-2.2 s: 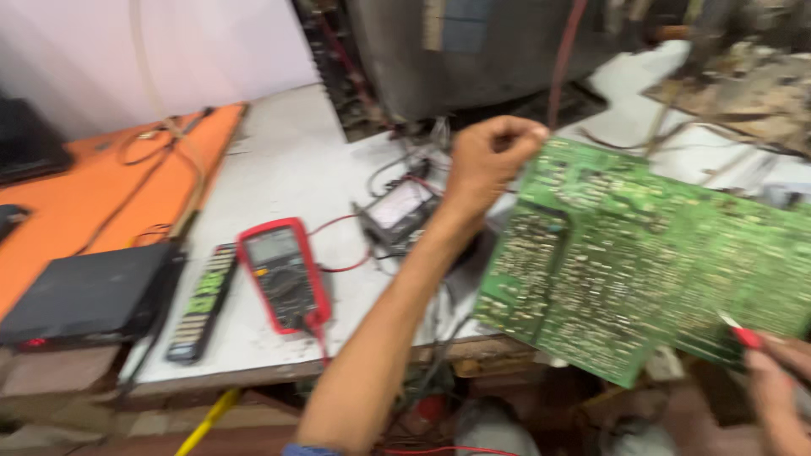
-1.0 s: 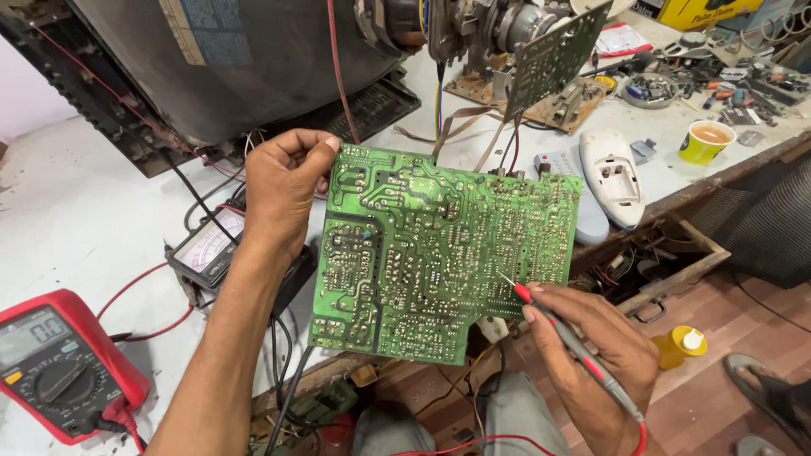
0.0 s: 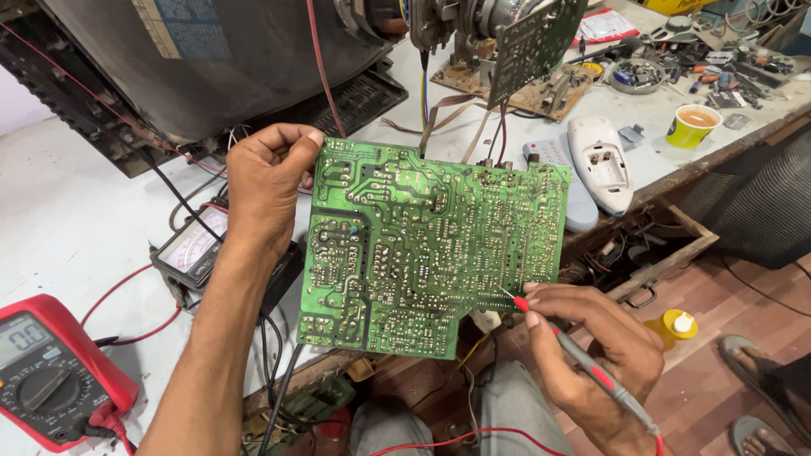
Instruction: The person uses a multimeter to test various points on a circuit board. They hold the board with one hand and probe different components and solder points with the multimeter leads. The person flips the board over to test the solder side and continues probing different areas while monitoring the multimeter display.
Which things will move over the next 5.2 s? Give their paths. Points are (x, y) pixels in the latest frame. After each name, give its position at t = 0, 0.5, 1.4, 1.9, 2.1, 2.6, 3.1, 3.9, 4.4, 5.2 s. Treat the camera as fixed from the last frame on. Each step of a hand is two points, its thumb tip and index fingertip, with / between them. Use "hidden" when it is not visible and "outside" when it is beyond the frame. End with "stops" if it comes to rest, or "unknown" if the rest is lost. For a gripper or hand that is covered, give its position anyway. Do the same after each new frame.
green circuit board: (431, 247) (434, 245) (435, 246) (435, 246) (437, 246) (446, 242) (449, 245) (431, 244) (437, 244) (443, 218)
red and grey multimeter probe: (583, 361) (581, 372) (589, 361) (590, 357) (591, 355) (581, 310) (589, 331) (581, 342) (613, 312) (602, 251)
left hand: (318, 135)/(323, 138) (320, 133)/(325, 137) (321, 135)/(326, 138) (321, 135)/(326, 138) (323, 135)/(328, 137) (316, 138)/(322, 140) (322, 139)/(328, 138) (315, 132)/(320, 136) (319, 133)/(325, 137) (303, 128)/(308, 131)
right hand: (534, 312)/(538, 305) (531, 325)/(533, 318) (544, 313)/(549, 304) (547, 309)/(551, 301) (546, 305)/(551, 297) (552, 284)/(548, 276) (550, 303)/(553, 294) (541, 293)/(548, 283) (538, 299)/(572, 277) (537, 252)/(574, 219)

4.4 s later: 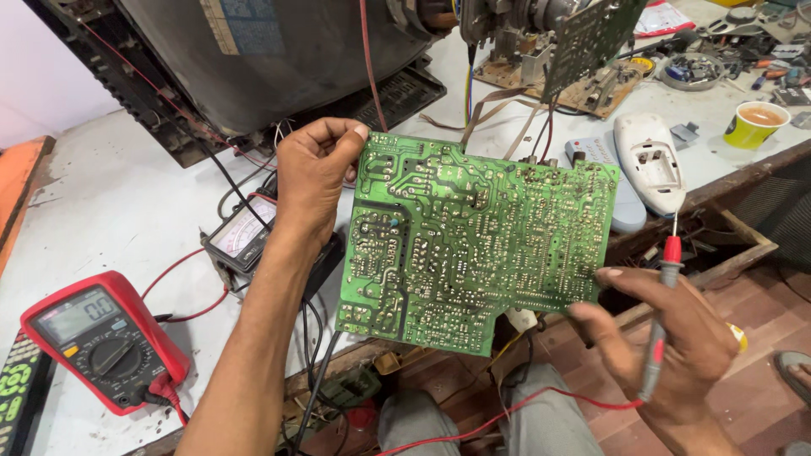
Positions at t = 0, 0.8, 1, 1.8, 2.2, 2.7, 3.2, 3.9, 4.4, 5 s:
green circuit board: (474, 242) (482, 215) (484, 215) (479, 232) (478, 233) (478, 234) (477, 236) (476, 235) (478, 233) (489, 230)
red and grey multimeter probe: (660, 317) (649, 254) (650, 258) (644, 295) (649, 297) (662, 326) (551, 339) (523, 331) (527, 327) (550, 314)
left hand: (363, 129)/(368, 133) (347, 124)/(352, 127) (348, 124)/(353, 128) (355, 129)/(361, 130) (356, 130)/(361, 132) (355, 131)/(362, 132) (354, 132)/(360, 131) (352, 131)/(359, 133) (354, 131)/(360, 132) (366, 135)/(372, 136)
right hand: (579, 301)/(616, 279) (577, 253)/(620, 220) (572, 261)/(617, 227) (562, 295)/(615, 260) (564, 295)/(618, 260) (645, 299)/(648, 239) (513, 299)/(528, 269) (490, 293)/(491, 267) (491, 293)/(495, 264) (512, 292)/(517, 270)

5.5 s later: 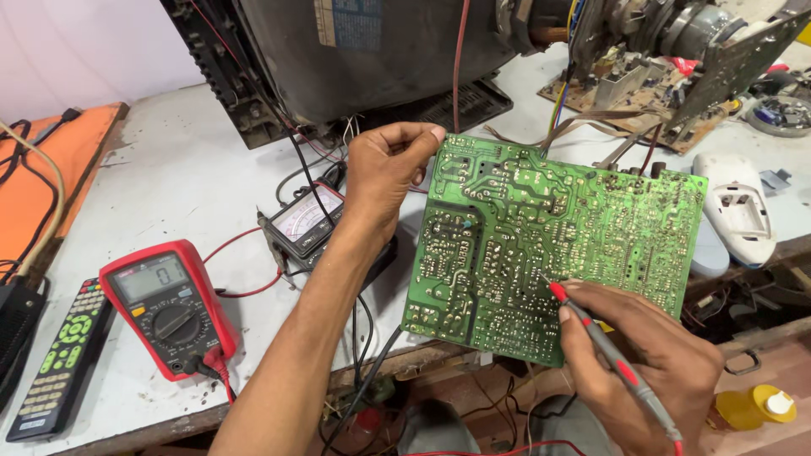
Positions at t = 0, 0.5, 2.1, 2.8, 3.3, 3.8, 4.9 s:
right hand: (569, 313)/(580, 284) (570, 312)/(577, 285) (566, 313)/(574, 287) (574, 319)/(578, 309) (564, 319)/(572, 292) (566, 312)/(573, 290) (568, 322)/(573, 298)

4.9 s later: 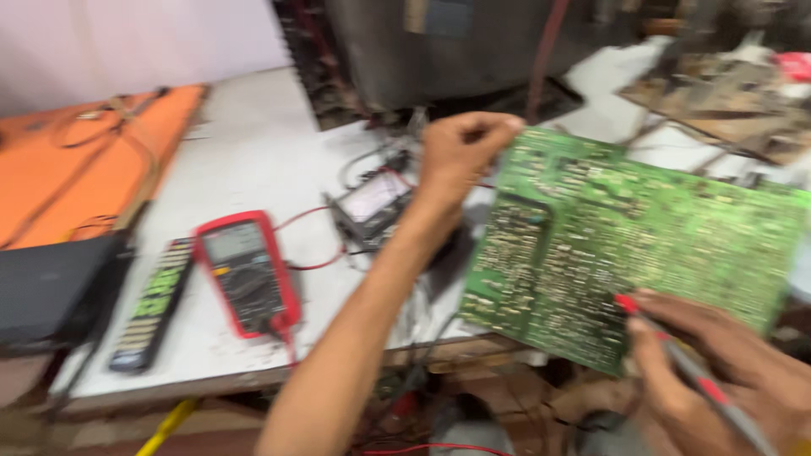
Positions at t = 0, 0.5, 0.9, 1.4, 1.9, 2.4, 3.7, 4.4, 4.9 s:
red and grey multimeter probe: (692, 370) (705, 382) stops

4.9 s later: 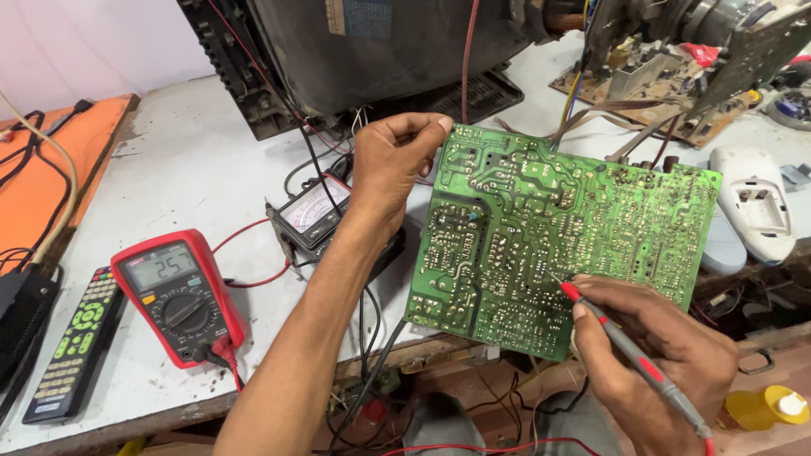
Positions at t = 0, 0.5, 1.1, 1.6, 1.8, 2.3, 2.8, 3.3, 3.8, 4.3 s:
red and grey multimeter probe: (634, 355) (636, 352) (630, 340) (628, 341) (624, 341) (623, 339) (623, 341) (629, 349) (667, 448) (555, 426)
right hand: (585, 308)/(590, 285) (589, 302)/(594, 278) (586, 294)/(595, 270) (581, 296)/(592, 269) (577, 294)/(587, 270) (576, 296)/(586, 271) (577, 297)/(585, 271) (582, 301)/(593, 274) (645, 409)/(639, 388) (549, 407)/(541, 372)

